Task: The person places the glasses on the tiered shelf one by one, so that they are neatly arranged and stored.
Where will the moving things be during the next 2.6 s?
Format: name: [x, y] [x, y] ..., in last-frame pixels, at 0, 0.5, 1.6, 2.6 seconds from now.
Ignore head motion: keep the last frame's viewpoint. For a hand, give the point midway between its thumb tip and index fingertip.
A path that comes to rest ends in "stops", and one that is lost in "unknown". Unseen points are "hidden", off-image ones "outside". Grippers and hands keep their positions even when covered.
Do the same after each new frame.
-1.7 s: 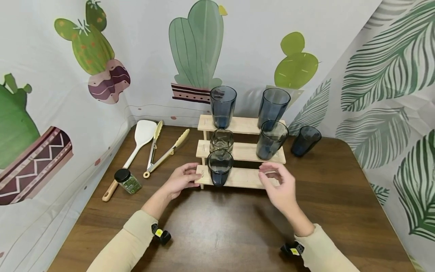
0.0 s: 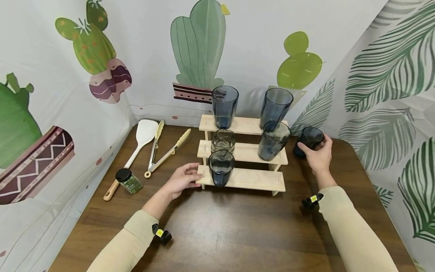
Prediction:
dark blue-gray drinking glass: [308, 141] [308, 143] [306, 161] [274, 173]
right hand: [314, 138] [313, 139] [311, 159] [276, 171]

